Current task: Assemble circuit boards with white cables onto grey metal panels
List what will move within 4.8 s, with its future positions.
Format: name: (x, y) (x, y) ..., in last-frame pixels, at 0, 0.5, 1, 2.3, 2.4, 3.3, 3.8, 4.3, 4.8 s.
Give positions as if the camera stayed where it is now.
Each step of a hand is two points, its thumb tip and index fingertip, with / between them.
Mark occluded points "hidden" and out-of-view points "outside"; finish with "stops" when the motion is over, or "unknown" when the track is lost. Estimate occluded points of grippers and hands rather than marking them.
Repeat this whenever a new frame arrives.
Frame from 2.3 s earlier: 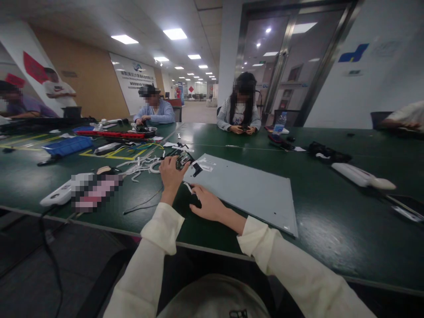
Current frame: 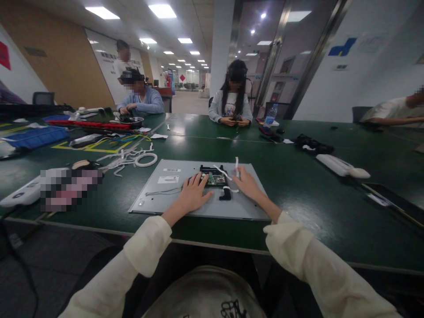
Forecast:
white tape strip: (237, 165) (237, 163) (232, 168) (223, 165) (226, 164) (234, 167) (234, 171) stops
right hand: (233, 176)/(235, 170) (233, 174)/(234, 167) (231, 181)/(232, 174) (221, 181)/(222, 173) (222, 177)/(225, 171) (232, 180)/(232, 174) (233, 183)/(232, 177) (232, 183)/(231, 177) (233, 185)/(235, 178)

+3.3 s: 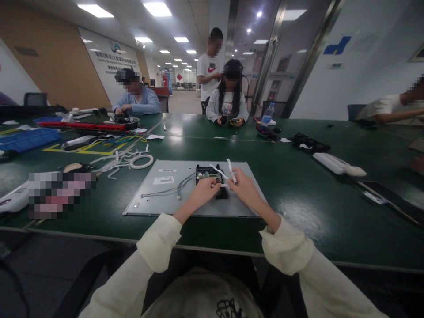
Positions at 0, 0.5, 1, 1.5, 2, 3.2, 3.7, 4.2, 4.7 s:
left hand: (220, 184)/(217, 190) (219, 187)/(216, 190) (218, 186)/(216, 189) (214, 189)/(211, 190) (211, 174)/(209, 174) (214, 171)/(214, 165) (214, 170)/(214, 164) (217, 173)/(224, 174) (218, 175)/(224, 177)
right hand: (229, 182)/(229, 175) (230, 185)/(229, 178) (229, 184)/(228, 178) (231, 186)/(232, 178) (231, 175)/(231, 166) (229, 179)/(227, 170) stops

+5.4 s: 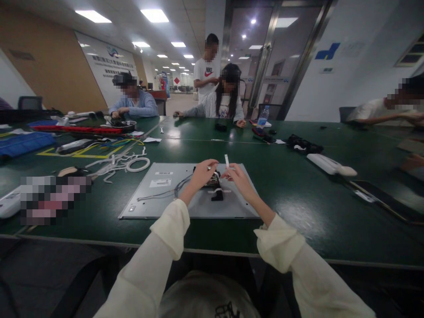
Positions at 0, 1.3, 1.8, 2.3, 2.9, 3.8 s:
white tape strip: (227, 162) (180, 180) (181, 177) (183, 182) stops
left hand: (216, 165)/(220, 165) (180, 169)/(180, 171) (184, 175)/(182, 179) (183, 178)/(185, 179) (183, 179)/(185, 176) (177, 172)/(178, 169)
right hand: (227, 169)/(225, 169) (224, 175)/(219, 175) (183, 195)/(180, 195) (183, 200)/(181, 198) (181, 203)/(179, 199) (177, 226)/(172, 198)

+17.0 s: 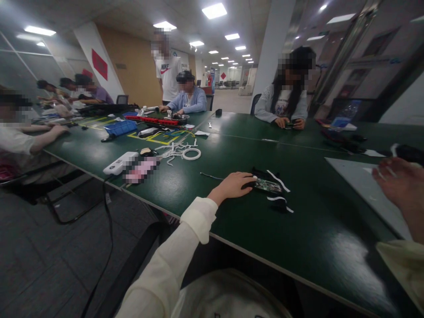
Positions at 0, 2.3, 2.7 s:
left hand: (252, 189)/(258, 180) (271, 194)/(263, 180) (271, 194)/(264, 179)
right hand: (405, 166)/(383, 156) (337, 182)/(337, 179) (331, 181)/(332, 180)

